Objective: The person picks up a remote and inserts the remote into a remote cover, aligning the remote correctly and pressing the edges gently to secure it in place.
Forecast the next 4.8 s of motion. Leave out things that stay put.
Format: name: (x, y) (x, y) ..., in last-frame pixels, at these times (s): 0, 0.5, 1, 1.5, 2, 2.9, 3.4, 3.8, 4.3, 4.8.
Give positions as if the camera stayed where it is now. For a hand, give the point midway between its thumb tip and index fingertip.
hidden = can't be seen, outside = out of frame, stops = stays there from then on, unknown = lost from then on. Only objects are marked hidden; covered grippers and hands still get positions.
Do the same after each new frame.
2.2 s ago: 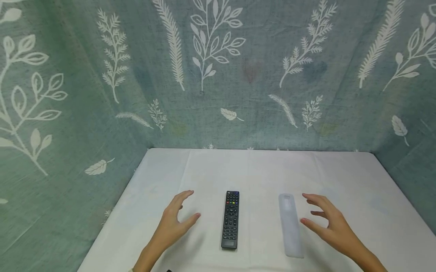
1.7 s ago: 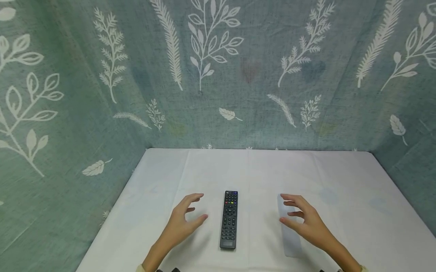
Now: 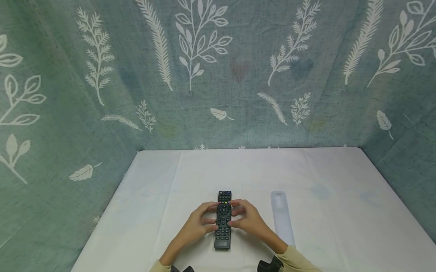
black remote control: (223, 220) (223, 220) (223, 217) (227, 211) (231, 206) (244, 198) (252, 196) (257, 193) (264, 188) (274, 182)
left hand: (210, 214) (211, 216) (212, 213) (214, 208) (217, 204) (229, 196) (237, 193) (242, 191) (249, 186) (258, 184)
right hand: (220, 212) (219, 214) (219, 211) (223, 204) (230, 201) (239, 197) (246, 191) (251, 188) (257, 184) (265, 180)

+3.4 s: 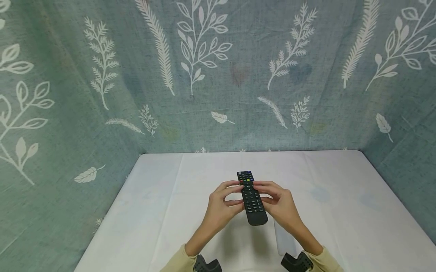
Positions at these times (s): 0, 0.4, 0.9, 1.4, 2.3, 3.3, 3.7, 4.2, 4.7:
black remote control: (251, 197) (256, 194) (263, 189) (273, 184) (279, 174) (282, 178) (282, 180) (279, 181) (278, 182)
left hand: (237, 194) (241, 193) (248, 188) (257, 185) (266, 176) (268, 174) (269, 174) (267, 178) (264, 179)
right hand: (246, 193) (250, 189) (256, 185) (264, 181) (274, 177) (278, 172) (277, 173) (273, 173) (272, 185)

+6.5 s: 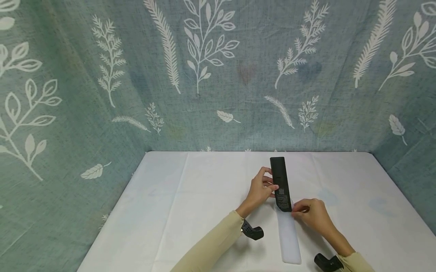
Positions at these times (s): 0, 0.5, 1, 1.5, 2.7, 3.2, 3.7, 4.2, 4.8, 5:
translucent silicone remote cover: (287, 230) (287, 231) (286, 232) (286, 234) (288, 234) (287, 235) (283, 235) (280, 235) (276, 236) (276, 237)
left hand: (268, 180) (266, 181) (264, 180) (265, 182) (266, 183) (268, 189) (268, 189) (264, 187) (260, 187) (259, 186)
right hand: (283, 212) (281, 208) (280, 207) (279, 212) (280, 200) (282, 199) (279, 199) (277, 196) (274, 196) (273, 194)

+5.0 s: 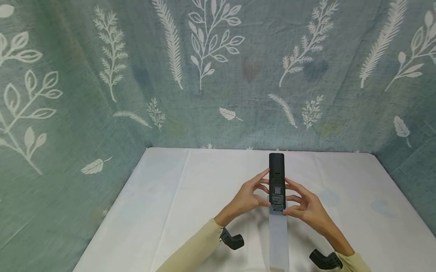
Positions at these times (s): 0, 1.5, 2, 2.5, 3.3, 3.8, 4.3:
black remote control: (277, 183) (251, 167) (250, 168) stops
translucent silicone remote cover: (279, 237) (252, 219) (251, 220) stops
left hand: (262, 186) (235, 170) (233, 171) stops
right hand: (275, 194) (251, 177) stops

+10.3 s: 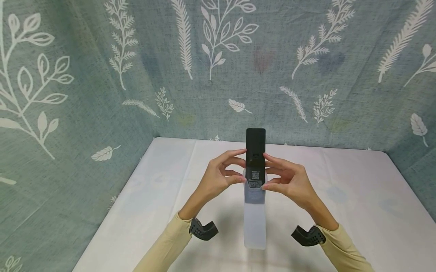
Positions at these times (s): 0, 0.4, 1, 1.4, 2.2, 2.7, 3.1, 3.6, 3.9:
black remote control: (255, 166) (256, 168) (255, 177) stops
translucent silicone remote cover: (255, 211) (255, 214) (253, 224) (253, 223) (252, 222) stops

